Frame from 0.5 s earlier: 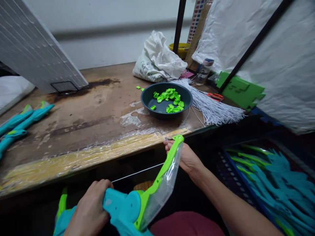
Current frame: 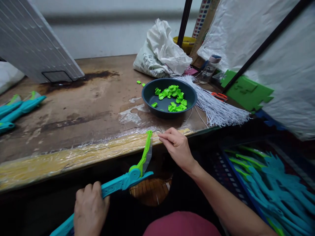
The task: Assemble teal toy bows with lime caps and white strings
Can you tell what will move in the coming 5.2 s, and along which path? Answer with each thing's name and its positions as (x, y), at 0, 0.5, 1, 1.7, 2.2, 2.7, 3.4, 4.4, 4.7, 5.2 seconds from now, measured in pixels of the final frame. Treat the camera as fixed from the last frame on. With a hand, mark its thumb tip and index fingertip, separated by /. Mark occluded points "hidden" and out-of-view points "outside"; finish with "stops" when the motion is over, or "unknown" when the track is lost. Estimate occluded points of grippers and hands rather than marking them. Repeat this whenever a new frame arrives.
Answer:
teal toy bow with lime tips: (96, 195) (99, 195) (100, 195) (109, 197) (126, 194) (129, 186) outside outside (102, 235) outside
white string: (157, 133) (152, 133) hidden hidden hidden hidden outside outside (93, 231) outside
left hand: (102, 192)/(100, 193) (105, 193)/(103, 191) (105, 193)/(103, 194) (120, 191)/(119, 189) (52, 221)/outside outside/(35, 233) outside outside outside outside
right hand: (161, 138)/(157, 137) (154, 132)/(153, 135) (152, 133)/(152, 137) (160, 132)/(159, 133) unknown

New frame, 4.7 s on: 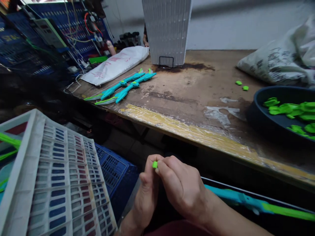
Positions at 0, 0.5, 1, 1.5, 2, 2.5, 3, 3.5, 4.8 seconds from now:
teal toy bow with lime tips: (244, 200) (187, 192) (179, 191) (180, 187) (182, 184) (181, 187) (191, 187) (182, 190) (185, 190)
white string: (236, 189) (181, 160) (172, 162) (178, 167) (185, 165) (182, 167) (181, 170) (184, 169) (191, 170)
left hand: (142, 172)/(166, 167) (168, 169)/(170, 166) (170, 168)/(173, 169) (171, 163)/(174, 170) (179, 164)/(179, 171) (176, 163)/(175, 170) (180, 165)/(172, 175) (181, 166)/(177, 175) (182, 164)/(176, 175)
right hand: (159, 174)/(155, 167) (201, 149)/(201, 158) (172, 165)/(178, 166) (183, 168)/(182, 172) (191, 164)/(194, 171) (192, 170)/(186, 168) (187, 170)/(183, 173) (192, 174)/(188, 175) (200, 178)/(201, 184)

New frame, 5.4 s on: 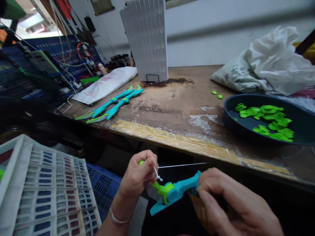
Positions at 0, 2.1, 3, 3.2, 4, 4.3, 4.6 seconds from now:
teal toy bow with lime tips: (190, 184) (127, 107) stops
teal toy bow with lime tips: hidden hidden hidden hidden hidden (185, 206) (185, 190)
small lime cap: hidden hidden hidden hidden (247, 116) (241, 154) (214, 177)
left hand: (152, 159)/(149, 170) (46, 118)/(44, 122) unknown

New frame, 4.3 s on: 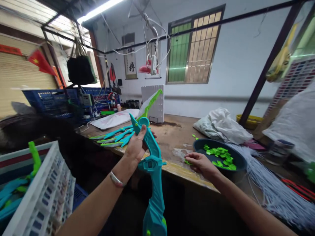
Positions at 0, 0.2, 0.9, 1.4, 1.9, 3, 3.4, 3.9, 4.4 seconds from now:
teal toy bow with lime tips: (153, 164) (157, 175) (160, 173) (161, 164) (159, 173) (158, 174) (157, 176) (162, 179) (159, 176)
small lime cap: (187, 161) (172, 170) (164, 169) (165, 168) (158, 182) (157, 177) (159, 179) (161, 183) (159, 180)
left hand: (147, 125)/(149, 131) (153, 143)/(152, 147) (159, 172)/(159, 166) (159, 169)/(158, 162) (157, 175)/(158, 170) (158, 177)/(158, 169) (157, 181)/(157, 173) (161, 184)/(158, 178) (160, 178)/(156, 175)
right hand: (184, 158)/(185, 158) (170, 164)/(172, 167) (166, 170)/(165, 169) (161, 172)/(162, 161) (160, 187)/(156, 175) (165, 179)/(159, 178) (162, 181)/(161, 171) (162, 178)/(161, 170) (163, 180)/(161, 174)

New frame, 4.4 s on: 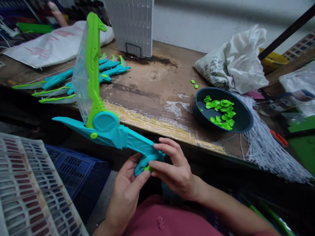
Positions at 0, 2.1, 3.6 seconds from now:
teal toy bow with lime tips: (148, 162) hidden (151, 152)
right hand: (155, 171)/(151, 165) (204, 112)/(199, 110) (156, 152)/(154, 152)

